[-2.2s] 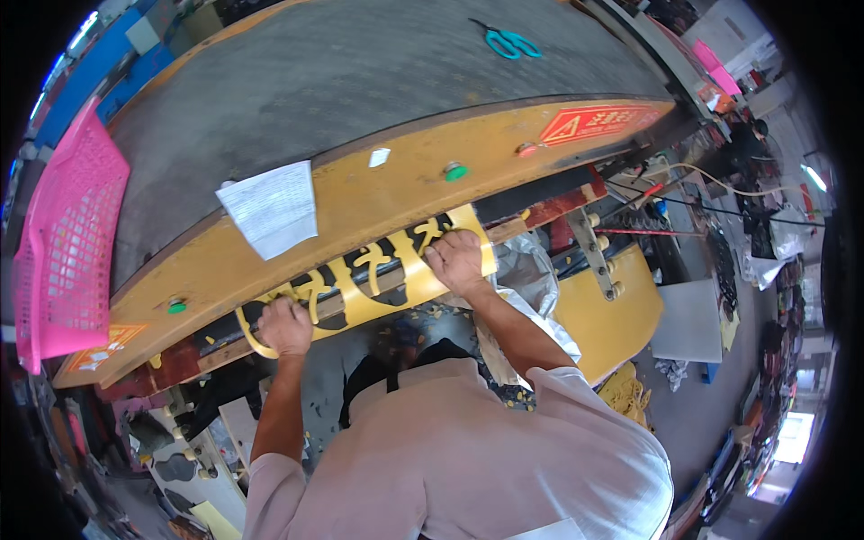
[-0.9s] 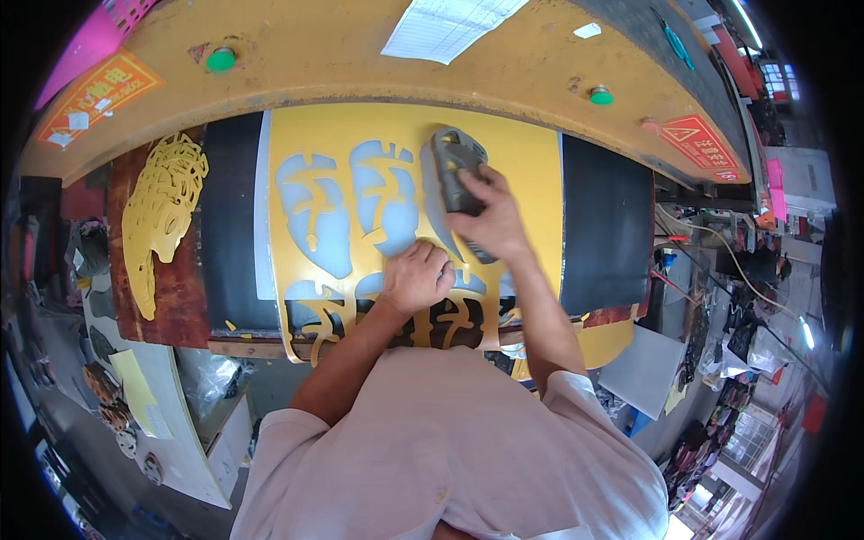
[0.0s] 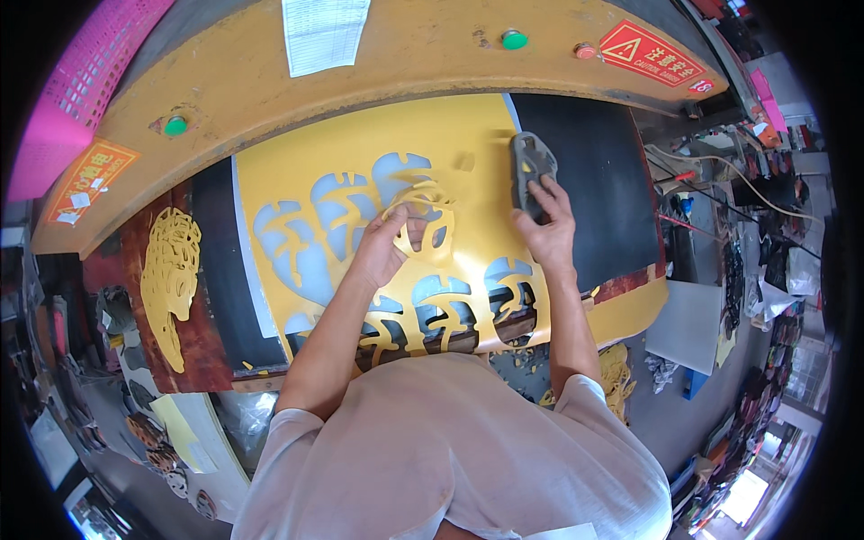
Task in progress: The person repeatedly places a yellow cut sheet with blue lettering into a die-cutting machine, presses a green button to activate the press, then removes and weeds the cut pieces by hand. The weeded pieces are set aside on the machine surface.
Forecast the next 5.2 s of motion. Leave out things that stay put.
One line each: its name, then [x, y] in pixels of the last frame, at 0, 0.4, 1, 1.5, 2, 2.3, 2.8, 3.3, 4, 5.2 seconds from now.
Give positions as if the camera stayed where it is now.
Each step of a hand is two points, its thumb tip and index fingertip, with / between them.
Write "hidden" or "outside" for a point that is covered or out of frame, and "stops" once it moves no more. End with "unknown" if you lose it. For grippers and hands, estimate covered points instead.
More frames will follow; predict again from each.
yellow material sheet: [385, 216] [385, 216] [385, 216] [385, 216] [385, 216] [385, 216] [385, 216] [385, 216] [385, 216] [380, 188]
gray metal cutting die: [533, 173] [508, 198] [508, 198] [508, 198] [508, 198] [508, 198] [508, 198] [508, 198] [502, 185] [480, 207]
sliding press table with black mat: [594, 189] [594, 189] [594, 189] [594, 189] [594, 189] [594, 189] [594, 189] [594, 189] [594, 189] [578, 143]
yellow perforated cut piece: [423, 220] [405, 230] [402, 216] [363, 248] [320, 306] [316, 322] [344, 329] [218, 284] hidden hidden
left hand: [404, 211]/[417, 202] [438, 251]/[443, 240] [437, 238]/[435, 231] [387, 272]/[396, 264] [311, 309]/[317, 296] [309, 327]/[317, 306] [335, 351]/[346, 331] [200, 280]/[202, 272] [359, 280]/[360, 263] [421, 202]/[420, 200]
right hand: [515, 212]/[529, 186] [467, 240]/[461, 221] [456, 240]/[453, 219] [459, 238]/[453, 215] [463, 231]/[455, 208] [355, 296]/[343, 269] [360, 290]/[350, 275] [420, 275]/[410, 261] [484, 218]/[503, 182] [499, 226]/[488, 205]

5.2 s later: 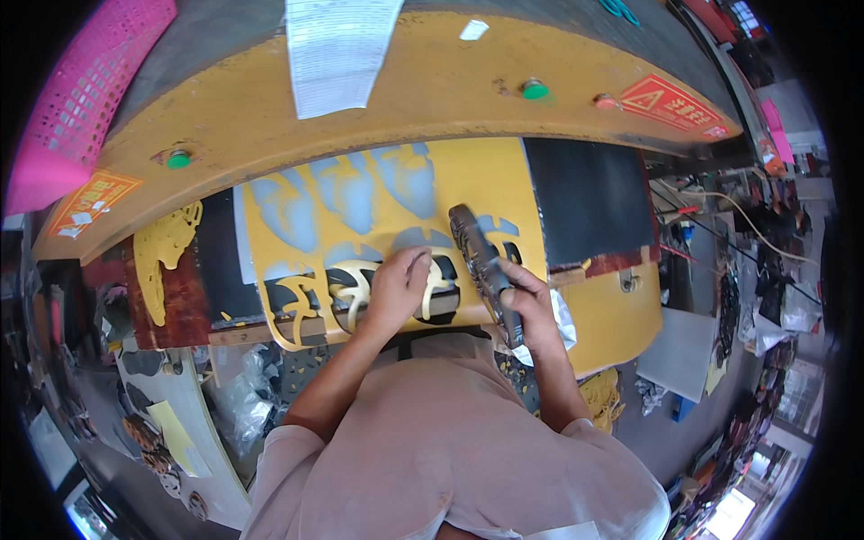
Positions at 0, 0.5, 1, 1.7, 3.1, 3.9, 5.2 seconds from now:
yellow material sheet: [385, 232] [394, 224] [390, 221] [378, 189] [395, 232] [394, 257] [398, 264]
gray metal cutting die: [483, 270] [595, 281] [591, 277] [466, 142] hidden [483, 192] [591, 271]
sliding press table with black mat: [587, 202] [589, 200] [581, 184] [564, 157] [585, 196] [598, 228] [595, 252]
left hand: [426, 258]/[424, 253] [437, 274]/[431, 272] [438, 284]/[436, 277] [373, 276]/[376, 272] [374, 227]/[365, 228] [434, 295]/[432, 293] [478, 312]/[477, 308]
right hand: [500, 292]/[491, 264] [625, 294]/[596, 264] [619, 284]/[593, 268] [463, 185]/[466, 163] [513, 211]/[519, 209] [509, 239]/[526, 211] [573, 295]/[584, 273]

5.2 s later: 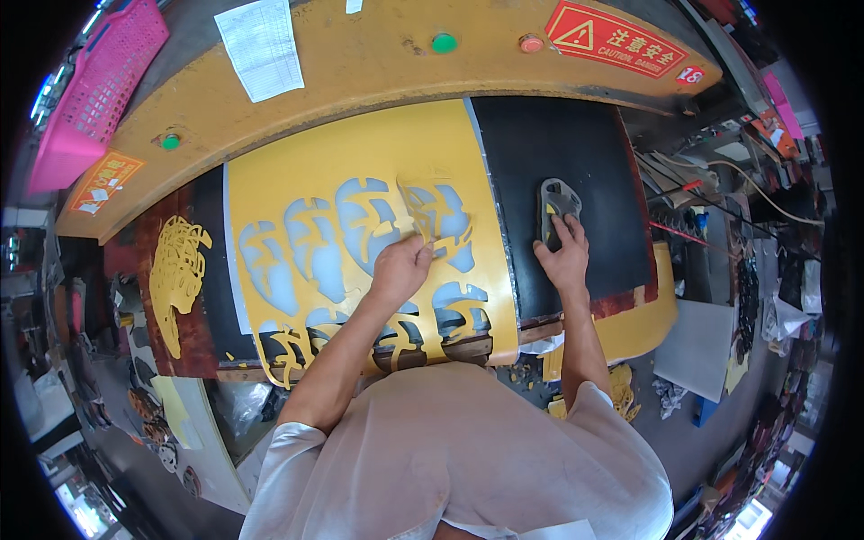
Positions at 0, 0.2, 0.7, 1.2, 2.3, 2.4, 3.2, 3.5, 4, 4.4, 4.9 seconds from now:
yellow perforated cut piece: [435, 227] [439, 220] [424, 239] [537, 245] [309, 279] [306, 281] [294, 258] [264, 254] [197, 267] [207, 266] [208, 269]
left hand: [430, 251]/[432, 249] [435, 240]/[434, 229] [389, 166]/[387, 149] [391, 163]/[389, 145] [274, 264]/[297, 261] [267, 268]/[291, 269] [269, 303]/[261, 275] [268, 298]/[247, 267] [182, 270]/[181, 263] [213, 242]/[211, 232] [221, 232]/[221, 223]
right hand: [542, 241]/[554, 220] [483, 205]/[486, 184] [416, 184]/[418, 183] [582, 225]/[578, 222] [323, 239]/[320, 234] [318, 242]/[317, 236] [307, 224]/[303, 217] [273, 232]/[268, 224] [193, 223]/[197, 217] [229, 228]/[226, 226] [221, 225]/[228, 220]

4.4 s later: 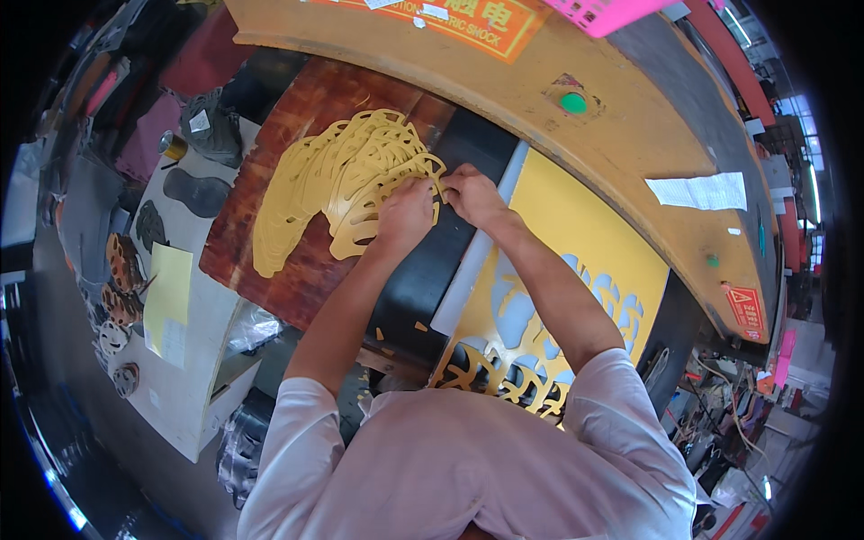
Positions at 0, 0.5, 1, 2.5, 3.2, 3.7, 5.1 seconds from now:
yellow material sheet: [564, 277] [564, 277] [564, 277] [555, 330] [568, 319] [558, 312] [562, 287]
gray metal cutting die: [655, 370] [655, 370] [655, 370] [655, 370] [650, 367] [648, 368] [542, 287]
left hand: [429, 195]/[431, 182] [434, 189]/[438, 178] [433, 194]/[433, 177] [394, 351]/[386, 350] [482, 370]/[475, 354] [543, 396]/[527, 383] [433, 321]/[412, 324]
right hand: [448, 193]/[442, 187] [441, 182]/[446, 182] [464, 203]/[457, 196] [587, 421]/[581, 425] [636, 365]/[656, 358] [636, 366]/[655, 358] [521, 319]/[542, 298]

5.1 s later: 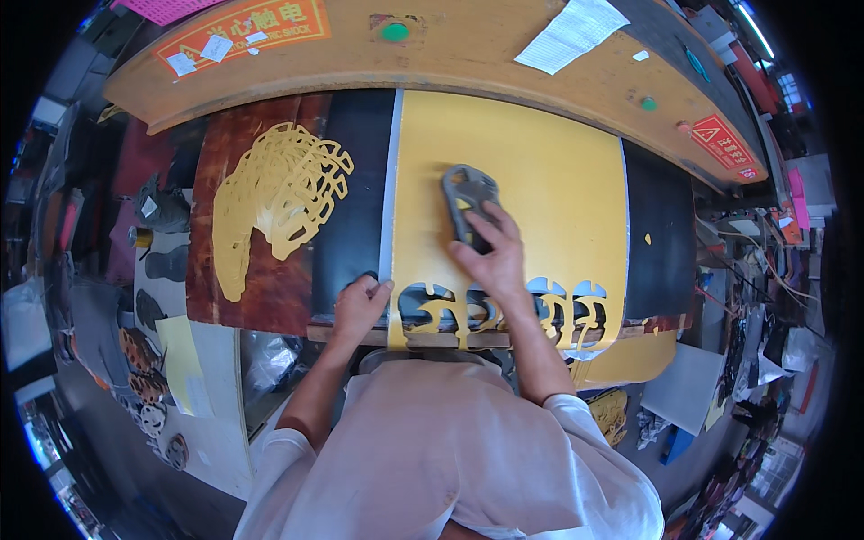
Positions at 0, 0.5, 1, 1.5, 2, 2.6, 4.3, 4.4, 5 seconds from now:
yellow material sheet: [510, 216] [510, 216] [510, 216] [510, 216] [497, 166] [501, 167] [505, 214] stops
gray metal cutting die: [471, 207] [437, 208] [435, 140] hidden hidden [525, 212] stops
sliding press table with black mat: [659, 236] [662, 229] [656, 206] [657, 189] [640, 181] [653, 186] [661, 229] stops
left hand: [389, 284]/[375, 295] [384, 312]/[372, 319] [376, 222]/[363, 231] [381, 133]/[369, 142] [376, 133]/[368, 137] [371, 159]/[363, 168] [414, 171]/[426, 183] [416, 175]/[426, 188] [422, 190]/[424, 208]
right hand: [461, 246]/[473, 217] [416, 248]/[424, 222] [429, 184]/[440, 163] [635, 127]/[641, 129] [547, 155]/[550, 155] [563, 181]/[566, 174] [488, 175]/[486, 158] [460, 157]/[457, 137] [402, 154]/[398, 133]

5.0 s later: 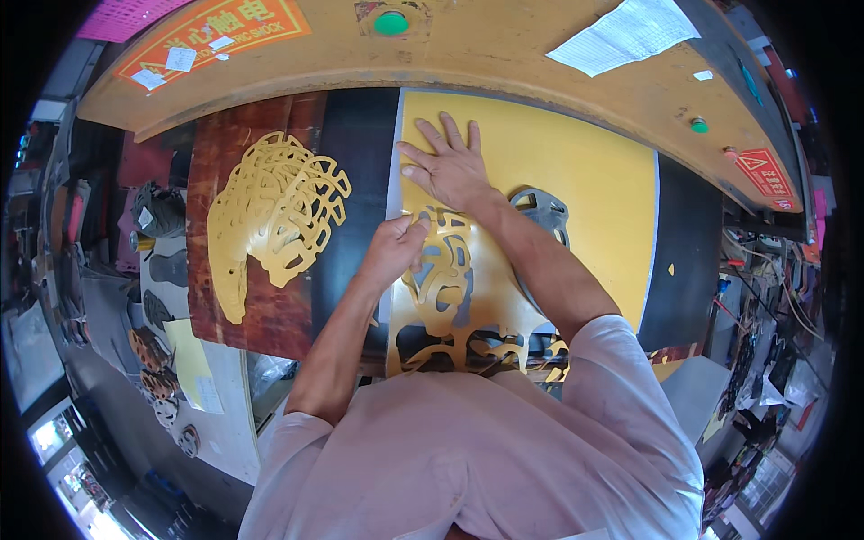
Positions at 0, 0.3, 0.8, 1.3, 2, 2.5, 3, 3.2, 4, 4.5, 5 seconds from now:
gray metal cutting die: [540, 236] [540, 236] [540, 236] [540, 236] [540, 236] [540, 236] [540, 236] [540, 236] [540, 236] [538, 234] [513, 223]
yellow perforated cut piece: [440, 267] [441, 264] [446, 269] [425, 269] [434, 254] [422, 249] [426, 250] [430, 265] [390, 300] hidden hidden
left hand: [427, 220]/[428, 239] [411, 198]/[424, 206] [426, 199]/[429, 214] [371, 236]/[396, 228] [375, 255]/[373, 242] [424, 261]/[423, 258] [412, 253]/[414, 249] [393, 247]/[403, 243] [352, 278]/[360, 261] [362, 258]/[350, 228] [438, 282]/[444, 262]
right hand: [406, 172]/[403, 145] [411, 166]/[414, 140] [416, 157]/[416, 136] [419, 148]/[422, 129] [461, 278]/[475, 250] [432, 285]/[437, 265] [438, 297]/[436, 285] [462, 316]/[461, 309] [412, 341]/[399, 314] [528, 258]/[552, 229] [491, 260]/[517, 229]

